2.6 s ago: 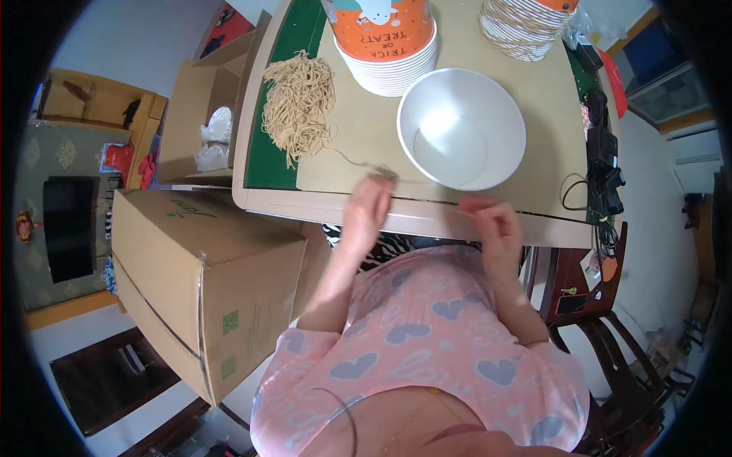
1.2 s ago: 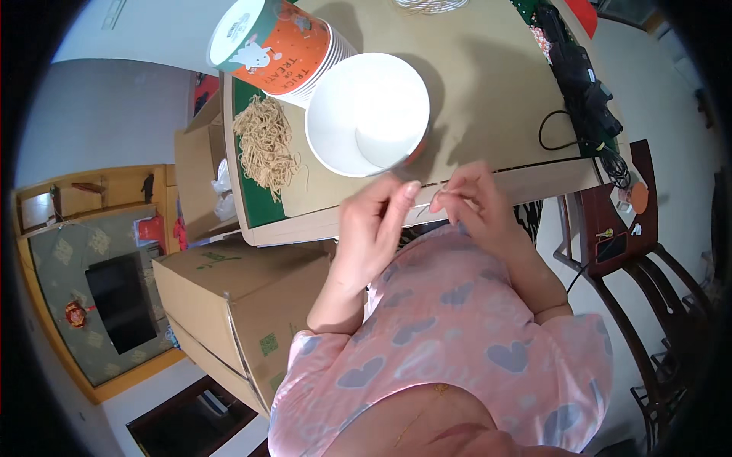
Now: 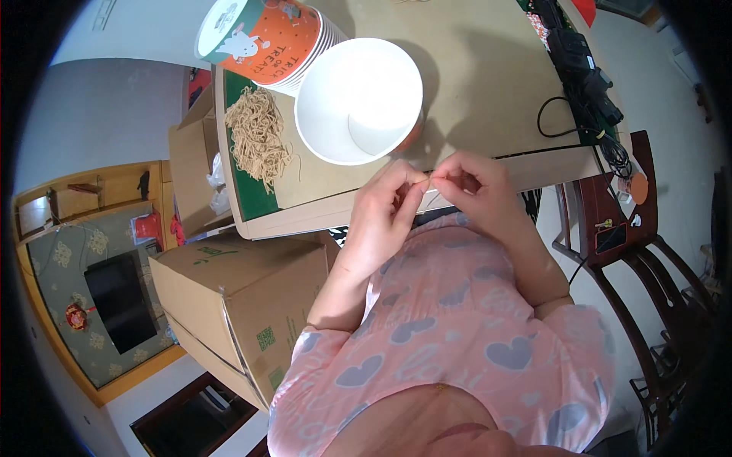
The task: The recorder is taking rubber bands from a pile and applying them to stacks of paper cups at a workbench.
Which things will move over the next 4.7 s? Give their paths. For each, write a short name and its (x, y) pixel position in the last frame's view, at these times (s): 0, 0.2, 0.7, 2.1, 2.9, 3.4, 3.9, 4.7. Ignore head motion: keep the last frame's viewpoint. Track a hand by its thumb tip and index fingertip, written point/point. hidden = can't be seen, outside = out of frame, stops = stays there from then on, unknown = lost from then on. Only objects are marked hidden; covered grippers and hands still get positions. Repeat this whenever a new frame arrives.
white-lined paper bucket: (359, 102) (361, 99) (356, 101) (350, 117) (354, 122) (349, 133) (363, 131) (370, 125)
tan twine string: (432, 192) (436, 180) (428, 171) (393, 163) (368, 201) (372, 192) (399, 171) (428, 158)
left hand: (420, 187)/(420, 187) (387, 132)/(396, 120) (396, 134)/(404, 121) (386, 117)/(385, 96) (409, 113)/(392, 137) (410, 138)/(413, 133) (417, 165)/(417, 160) (419, 171)/(425, 164)
right hand: (440, 183)/(442, 180) (426, 144)/(430, 141) (420, 131)/(424, 128) (409, 123)/(405, 92) (401, 146)/(402, 143) (420, 137)/(422, 133) (430, 153)/(428, 150) (434, 153)/(430, 149)

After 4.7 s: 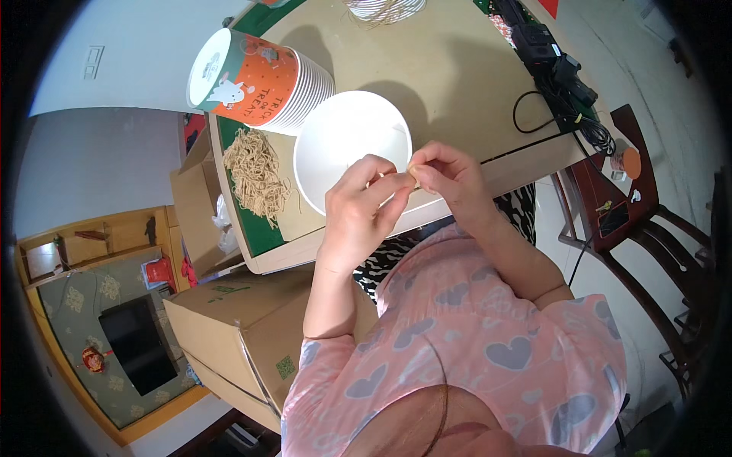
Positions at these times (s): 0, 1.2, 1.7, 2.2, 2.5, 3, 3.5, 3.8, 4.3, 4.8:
white-lined paper bucket: (352, 153) (348, 157) (339, 162) (339, 161) (336, 162) (328, 163) (321, 164) (318, 166) (323, 165) (336, 167)
tan twine string: (411, 175) (400, 172) (394, 174) (397, 170) (395, 168) (377, 183) (358, 203) (353, 215) (369, 173) (372, 179)
left hand: (404, 189)/(408, 181) (394, 177)/(389, 168) (396, 182)/(392, 173) (390, 184)/(388, 174) (389, 183)/(384, 173) (374, 176)/(368, 174) (357, 180)/(354, 176) (351, 184)/(346, 178) (364, 186)/(362, 178) (361, 187)/(360, 174)
right hand: (415, 170)/(411, 167) (410, 166)/(404, 166) (404, 168)/(396, 169) (404, 172)/(393, 171) (404, 175)/(392, 172) (398, 179)/(388, 161) (374, 175)/(368, 160) (368, 176)/(360, 162) (378, 171)/(376, 159) (391, 178)/(390, 171)

